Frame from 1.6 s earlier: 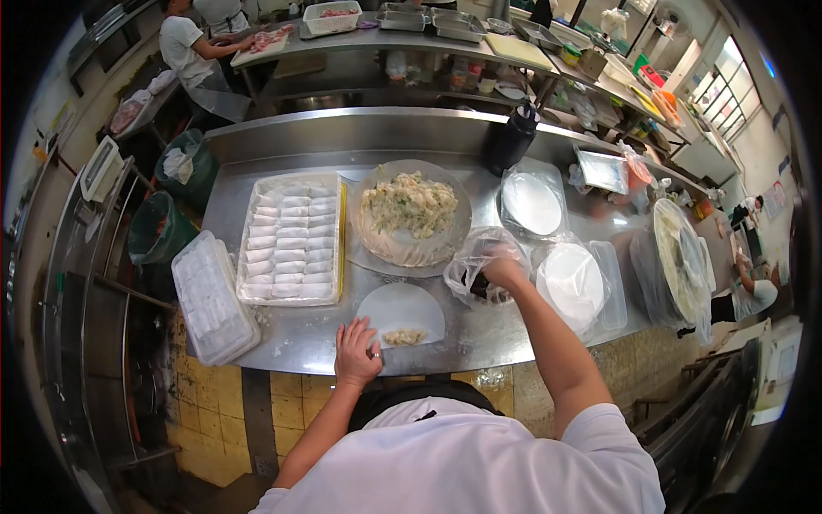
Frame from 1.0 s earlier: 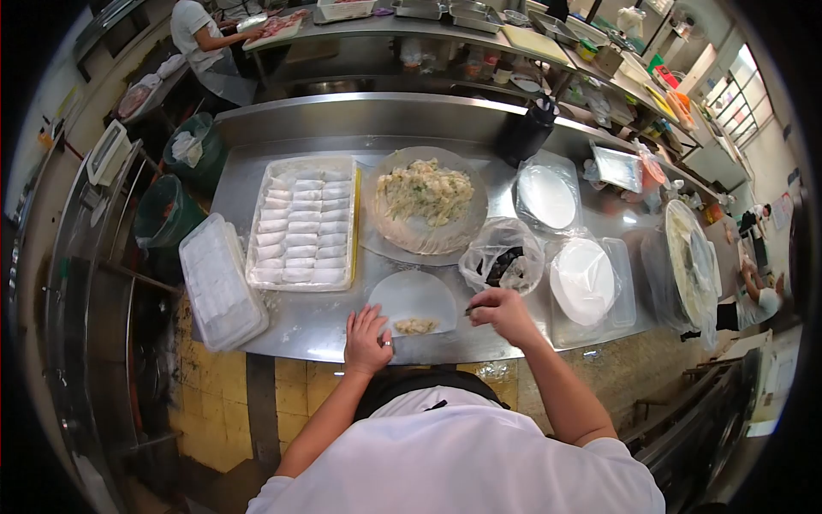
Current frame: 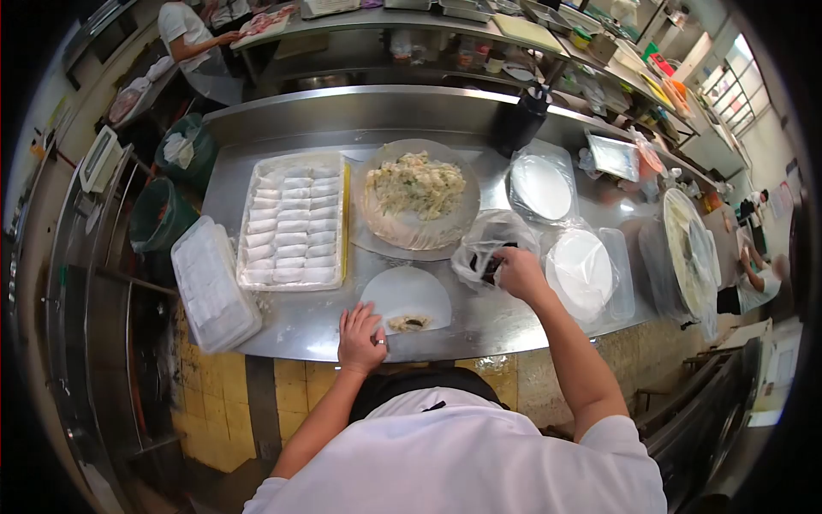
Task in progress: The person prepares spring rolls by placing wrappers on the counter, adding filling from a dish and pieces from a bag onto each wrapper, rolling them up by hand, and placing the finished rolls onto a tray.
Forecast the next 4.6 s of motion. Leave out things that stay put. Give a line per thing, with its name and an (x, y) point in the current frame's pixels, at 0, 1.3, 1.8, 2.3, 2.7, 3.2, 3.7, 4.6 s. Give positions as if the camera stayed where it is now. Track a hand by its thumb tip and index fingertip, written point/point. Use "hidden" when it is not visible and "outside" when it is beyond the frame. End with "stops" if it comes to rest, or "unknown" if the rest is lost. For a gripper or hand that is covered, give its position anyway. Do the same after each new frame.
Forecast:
right hand: (505, 262)/(496, 256) (515, 262)/(515, 257) (455, 299)/(452, 290) (520, 272)/(509, 263) (527, 298)/(522, 299) (509, 273)/(502, 264) (509, 270)/(507, 266) (494, 282)/(492, 287)

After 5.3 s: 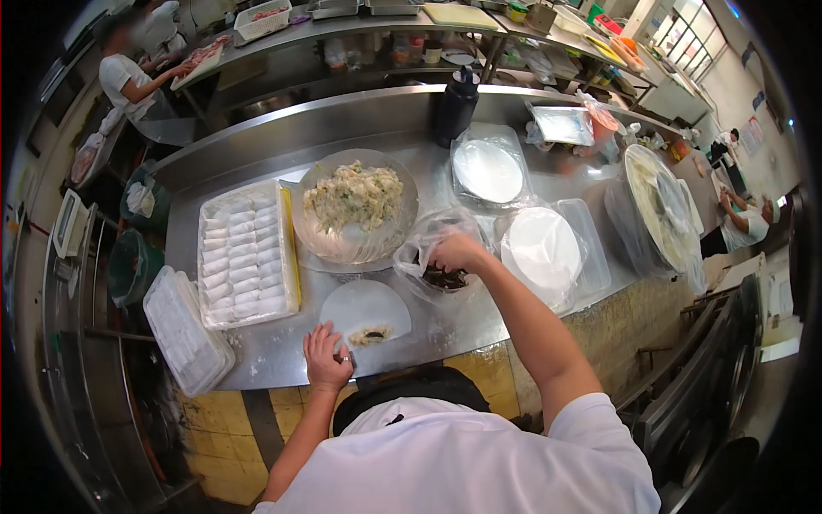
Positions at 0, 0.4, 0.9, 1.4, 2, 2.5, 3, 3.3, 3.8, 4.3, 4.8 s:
right hand: (430, 261)/(431, 264) (443, 263)/(439, 260) (442, 255)/(440, 251) (431, 265)/(435, 258) (438, 273)/(444, 267) (446, 267)/(448, 266) (430, 272)/(436, 267) (423, 276)/(426, 273) (427, 274)/(428, 272) (443, 267)/(447, 267) (428, 263)/(436, 253)

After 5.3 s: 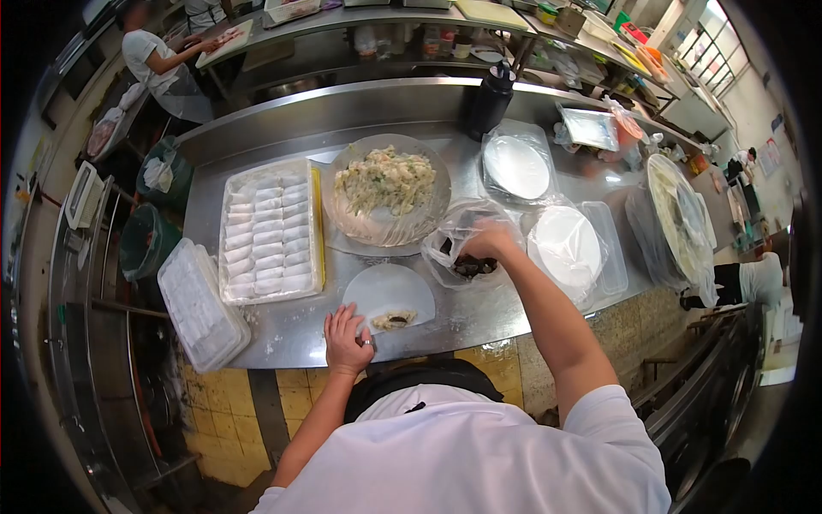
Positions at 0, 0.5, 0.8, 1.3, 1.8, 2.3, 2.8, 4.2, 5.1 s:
small dark mushroom piece: hidden hidden (458, 233) (462, 218) (491, 251) (424, 315) (423, 331) (410, 311) (403, 318)
right hand: (465, 250)/(473, 239) (478, 240)/(476, 237) (462, 242)/(449, 234) (471, 227)/(451, 213) (496, 254)/(482, 239) (427, 317)/(421, 308) (426, 330)/(420, 323) (408, 313)/(401, 307) (425, 305)/(427, 298)

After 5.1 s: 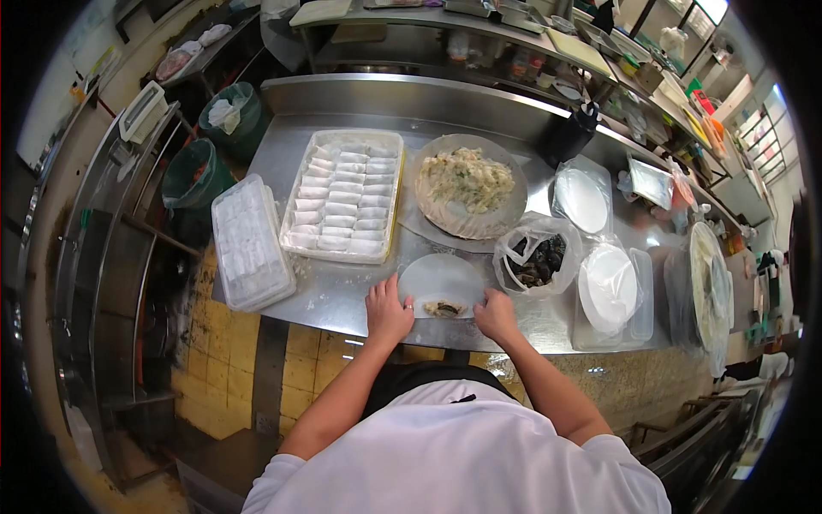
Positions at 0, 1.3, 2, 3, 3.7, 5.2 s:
white spring roll wrapper with filling: (442, 288) (444, 294) (438, 297) (438, 319) (437, 311) (440, 308)
left hand: (408, 298)/(400, 282) (445, 318)/(444, 312) (434, 321)/(435, 291) (437, 337)/(440, 326) (435, 321)/(434, 310) (434, 325)/(440, 306)
right hand: (478, 302)/(480, 296) (457, 312)/(460, 310) (445, 320)/(444, 312) (452, 339)/(449, 330) (449, 332)/(449, 324) (457, 273)/(444, 250)

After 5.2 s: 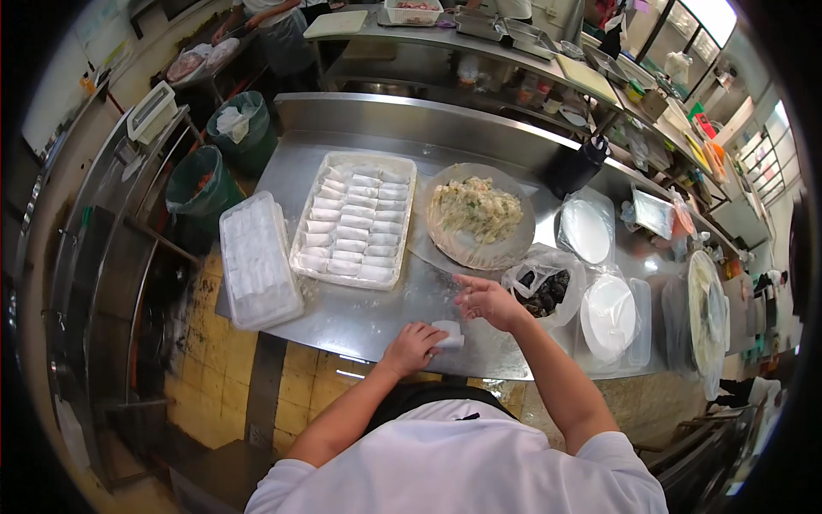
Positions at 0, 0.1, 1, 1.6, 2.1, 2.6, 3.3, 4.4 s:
white spring roll wrapper with filling: (446, 335) (446, 336) (442, 331) (440, 313) (352, 162) (379, 173) hidden hidden
left hand: (440, 351)/(447, 334) (440, 351)/(447, 334) (440, 339)/(445, 324) (412, 326)/(404, 307) (409, 327)/(401, 308) (410, 329)/(402, 309) (418, 338)/(418, 320) (628, 400)/(645, 374)
right hand: (466, 304)/(453, 280) (464, 320)/(448, 293) (452, 342)/(450, 327) (444, 322)/(443, 299) (349, 166)/(354, 151) (435, 268)/(452, 236) (455, 333)/(468, 307) (628, 397)/(623, 395)

